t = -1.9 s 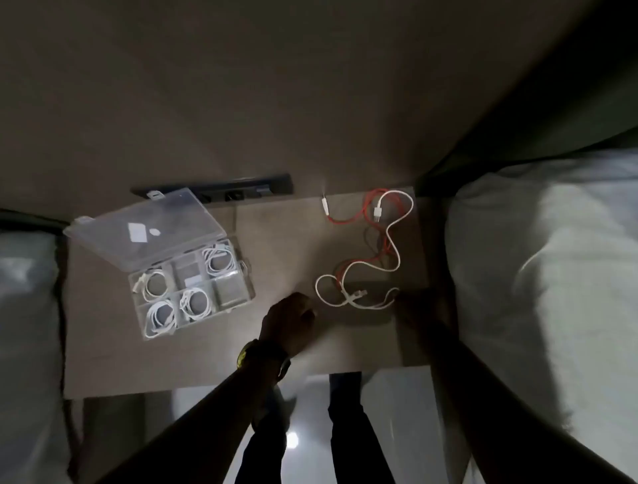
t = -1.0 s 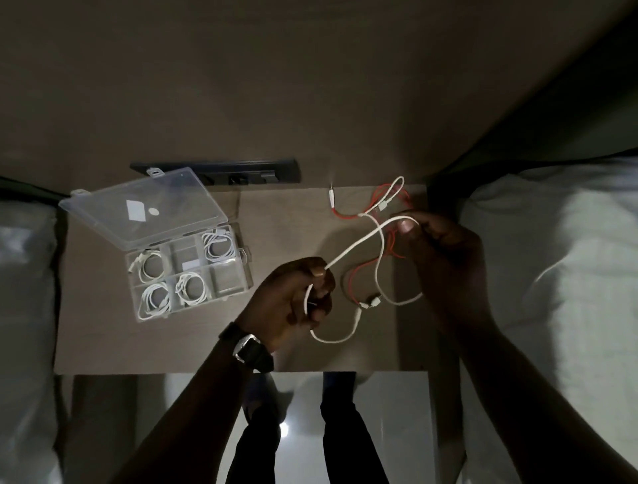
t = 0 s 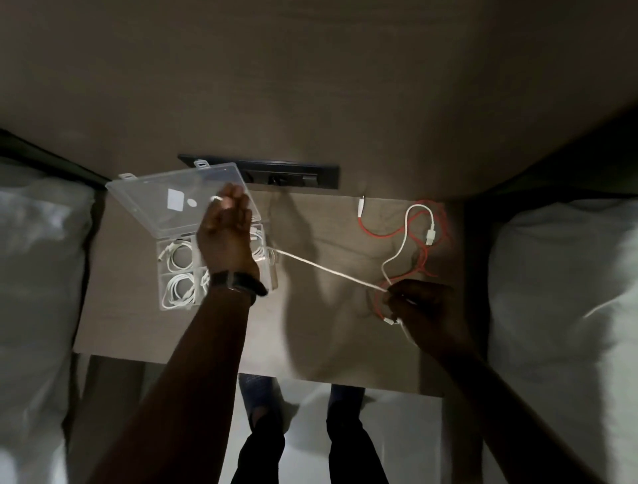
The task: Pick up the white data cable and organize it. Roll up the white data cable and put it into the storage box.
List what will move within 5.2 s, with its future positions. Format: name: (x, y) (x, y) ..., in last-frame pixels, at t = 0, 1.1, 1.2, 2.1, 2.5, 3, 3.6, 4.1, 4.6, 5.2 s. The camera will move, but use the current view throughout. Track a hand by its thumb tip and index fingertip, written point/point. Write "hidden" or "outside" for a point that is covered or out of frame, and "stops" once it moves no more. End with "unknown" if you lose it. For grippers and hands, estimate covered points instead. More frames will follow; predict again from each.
white data cable: (344, 275) (312, 261) (284, 268) (299, 310) (241, 314) (254, 329) (237, 311) (243, 271) (251, 283) (253, 281)
left hand: (236, 204)/(240, 190) (260, 238)/(274, 251) (216, 223)/(230, 217) (278, 316)/(288, 355) (213, 280)/(236, 282) (235, 308)/(260, 295) (238, 316)/(250, 324) (216, 290)/(214, 266) (233, 283)/(237, 275) (233, 279)/(244, 276)
right hand: (387, 296)/(385, 304) (325, 257)/(333, 275) (316, 291)/(323, 301) (303, 294)/(313, 290) (261, 360)/(251, 342) (248, 326)/(258, 310) (242, 321)/(249, 321) (247, 267)/(254, 267) (257, 280)/(256, 271) (263, 291)/(265, 278)

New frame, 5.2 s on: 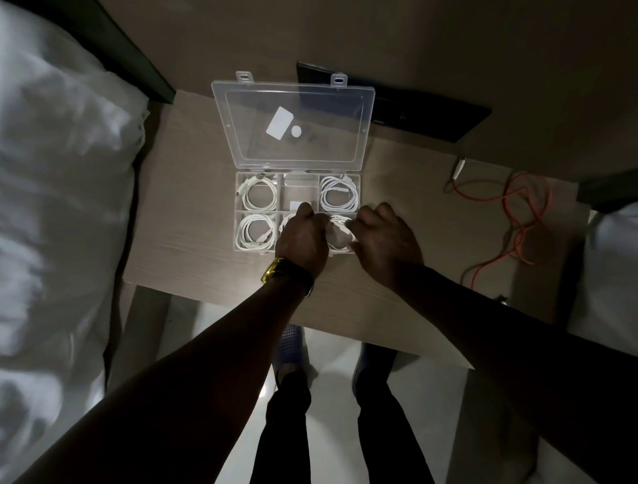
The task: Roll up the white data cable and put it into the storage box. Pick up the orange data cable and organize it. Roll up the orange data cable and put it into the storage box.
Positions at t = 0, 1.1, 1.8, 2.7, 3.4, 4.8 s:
orange data cable: (516, 222) (516, 222) (460, 210) (400, 256) (385, 250) (358, 267)
left hand: (321, 226)/(329, 226) (325, 222)/(325, 210) (468, 199)/(478, 214) (404, 150)/(431, 146) (372, 151)/(397, 156) (347, 223)/(367, 261)
right hand: (354, 245)/(355, 231) (432, 210)/(431, 195) (476, 224)/(477, 232) (437, 303)/(431, 313) (429, 303)/(442, 311) (392, 272)/(376, 263)

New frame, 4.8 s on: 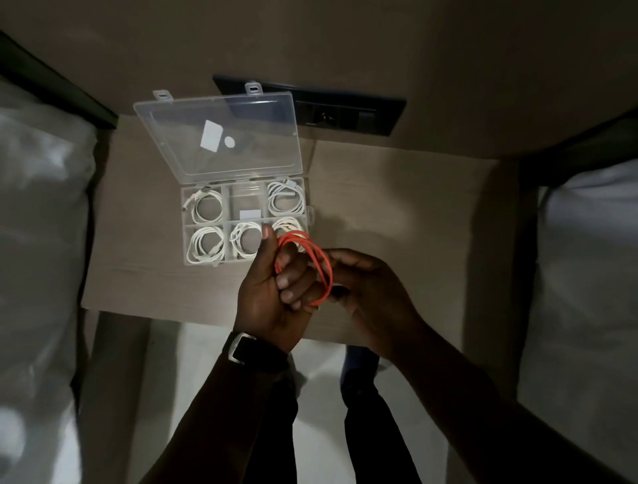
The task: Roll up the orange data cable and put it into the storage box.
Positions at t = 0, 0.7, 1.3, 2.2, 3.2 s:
orange data cable: (307, 267) (248, 218) (253, 196) (257, 212) (257, 218)
left hand: (268, 225)/(285, 260) (199, 201)/(214, 215) (212, 183)/(217, 180) (217, 198)/(222, 200) (234, 217)/(240, 209)
right hand: (327, 268)/(311, 262) (246, 218)/(244, 219) (245, 182)/(251, 182) (265, 224)/(257, 187) (266, 219)/(266, 216)

